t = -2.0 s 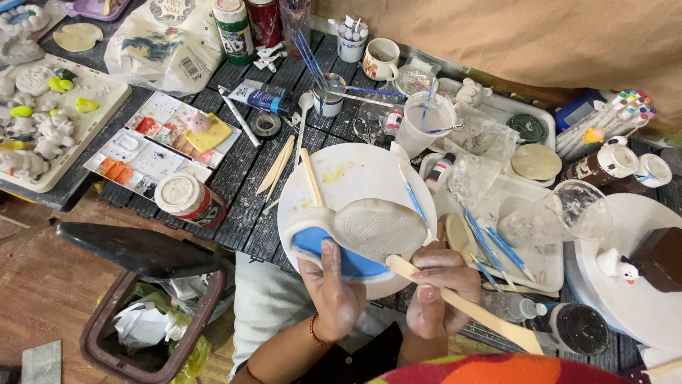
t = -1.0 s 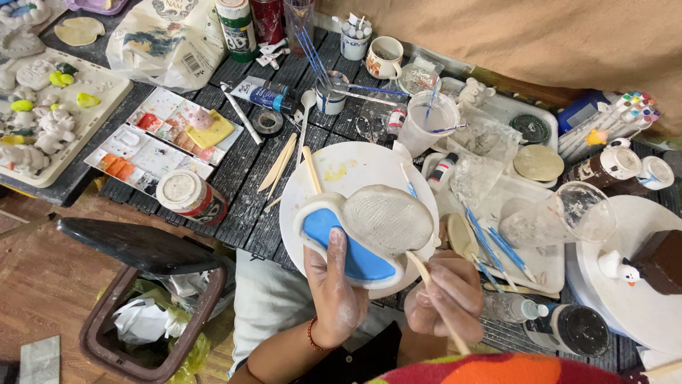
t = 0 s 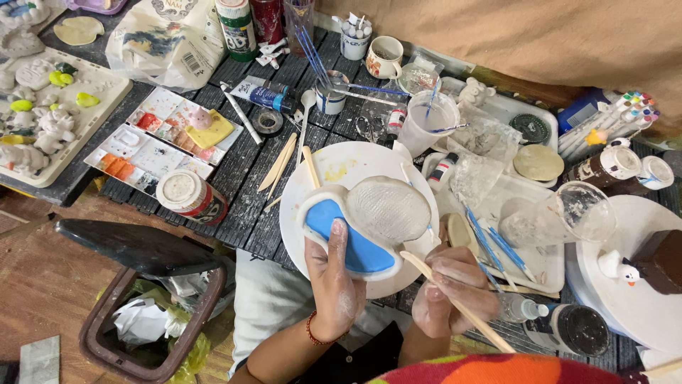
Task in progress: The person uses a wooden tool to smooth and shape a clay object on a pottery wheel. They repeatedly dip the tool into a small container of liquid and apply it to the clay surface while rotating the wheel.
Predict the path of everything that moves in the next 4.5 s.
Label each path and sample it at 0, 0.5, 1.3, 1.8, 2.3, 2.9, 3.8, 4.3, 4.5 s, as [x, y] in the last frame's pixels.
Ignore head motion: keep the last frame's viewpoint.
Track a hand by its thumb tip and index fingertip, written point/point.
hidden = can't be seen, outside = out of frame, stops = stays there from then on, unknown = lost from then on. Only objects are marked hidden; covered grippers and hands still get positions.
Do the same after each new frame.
clay piece with blue inset: [360, 227] [362, 230] [368, 229] [375, 230] [371, 230] [365, 227] [369, 227] stops
wooden sculpting tool: [457, 302] [447, 299] [454, 302] [458, 300] [454, 302] [472, 299] [467, 294] [464, 294] [443, 293]
left hand: [337, 226]/[335, 203] [338, 227]/[336, 204] [346, 226]/[343, 207] [355, 228]/[350, 210] [350, 228]/[345, 211] [344, 224]/[339, 207] [350, 223]/[344, 206] stops
right hand: [436, 286]/[455, 284] [430, 283]/[443, 281] [434, 284]/[444, 280] [433, 280]/[450, 278] [423, 279]/[434, 274] [447, 274]/[458, 268] [451, 269]/[465, 269] [447, 265]/[453, 267] [412, 261]/[418, 264]

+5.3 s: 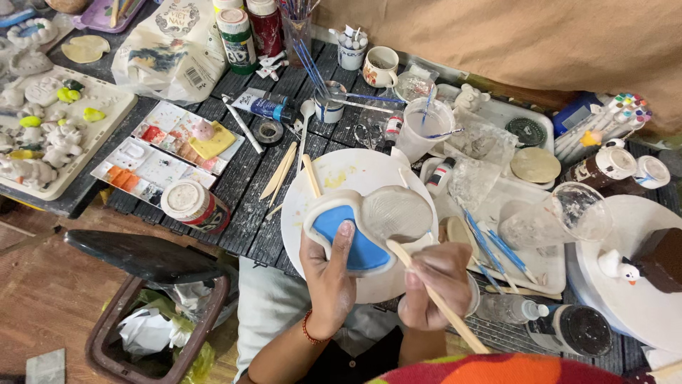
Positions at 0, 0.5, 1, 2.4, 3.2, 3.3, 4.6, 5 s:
wooden sculpting tool: [438, 298] [428, 299] [423, 299] [459, 297] [440, 295] [462, 294] [451, 294] [466, 293]
right hand: [414, 271]/[419, 267] [402, 271]/[409, 270] [403, 272]/[408, 273] [424, 262]/[438, 266] [409, 259]/[431, 266] [428, 254]/[452, 265] [425, 249]/[447, 259] [438, 251]/[462, 262]

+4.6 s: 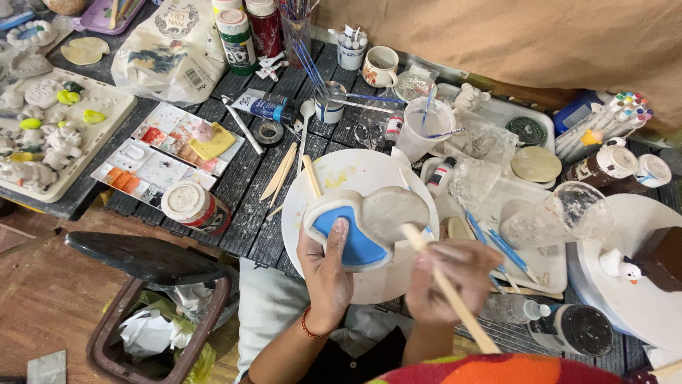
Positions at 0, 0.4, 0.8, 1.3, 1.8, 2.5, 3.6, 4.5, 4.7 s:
clay piece with blue inset: [364, 227] [358, 225] [358, 226] [364, 223] [365, 224] [368, 224] [397, 250] [379, 279] [377, 283]
wooden sculpting tool: [451, 291] [466, 290] [467, 290] [453, 281] [462, 275] [432, 286] [460, 330] [412, 335] [425, 346]
left hand: [339, 223]/[338, 207] [333, 221]/[334, 206] [334, 221]/[336, 207] [343, 221]/[340, 205] [345, 221]/[342, 205] [347, 221]/[343, 205] [382, 244]/[374, 214] [366, 274]/[361, 248] [364, 278]/[361, 252]
right hand: [425, 246]/[447, 256] [437, 248]/[462, 259] [438, 249]/[458, 255] [428, 239]/[447, 243] [438, 235]/[459, 241] [407, 251]/[424, 256] [446, 307]/[464, 315] [397, 313]/[405, 315] [405, 320]/[413, 326]

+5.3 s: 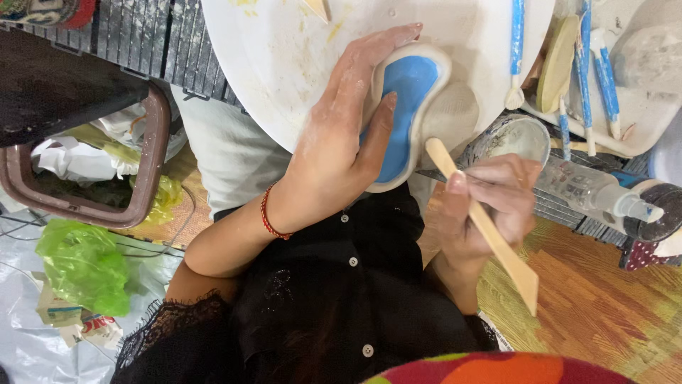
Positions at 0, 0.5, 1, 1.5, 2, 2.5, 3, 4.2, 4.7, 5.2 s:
wooden sculpting tool: [484, 224] [465, 205] [478, 221] [469, 214] [483, 226] [455, 220] [483, 223] [478, 232] [475, 216] [475, 218]
right hand: [455, 174]/[473, 179] [442, 159]/[462, 171] [454, 171]/[476, 182] [447, 166]/[461, 180] [461, 177]/[462, 185] [425, 173]/[433, 189] [439, 172]/[455, 175] [442, 177]/[459, 187] [442, 169]/[461, 175] [424, 174]/[458, 174]

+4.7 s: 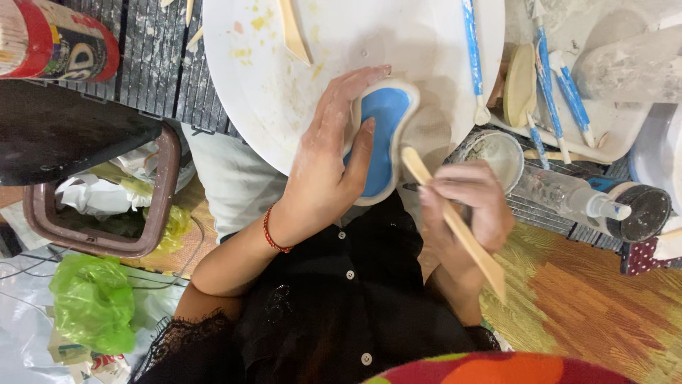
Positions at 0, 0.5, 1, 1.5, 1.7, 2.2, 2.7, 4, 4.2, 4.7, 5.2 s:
wooden sculpting tool: [455, 222] [455, 223] [479, 212] [483, 191] [497, 183] [479, 222] [454, 213] [454, 205] [481, 210] [482, 204] [463, 185]
right hand: [422, 180]/[440, 185] [406, 185]/[436, 183] [420, 187]/[441, 183] [424, 181]/[430, 184] [444, 168]/[445, 171] [448, 194]/[459, 188] [432, 185]/[436, 189] [432, 171]/[442, 179] [462, 175]/[468, 177] [452, 158]/[453, 171] [439, 155]/[449, 162]

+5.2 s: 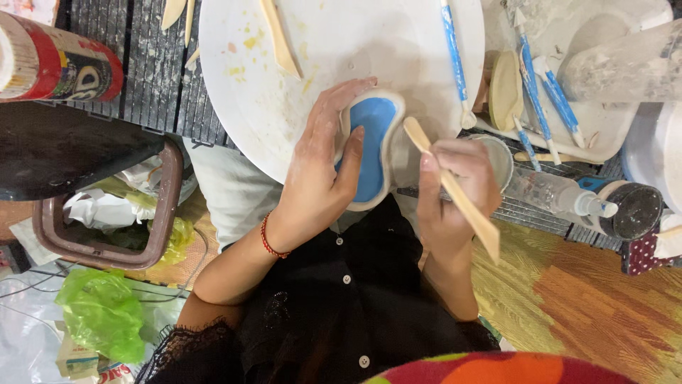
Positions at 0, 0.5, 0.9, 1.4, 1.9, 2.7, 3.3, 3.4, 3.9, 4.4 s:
wooden sculpting tool: [453, 189] [466, 199] [460, 199] [457, 196] [466, 208] [470, 199] [459, 211] [478, 219] [495, 214] [489, 215]
right hand: [429, 161]/[439, 168] [438, 159]/[444, 169] [427, 162]/[436, 168] [430, 162]/[437, 168] [435, 169]/[443, 178] [441, 157]/[445, 168] [435, 174]/[438, 184] [447, 179]/[448, 188] [459, 172]/[461, 184] [458, 179]/[461, 186]

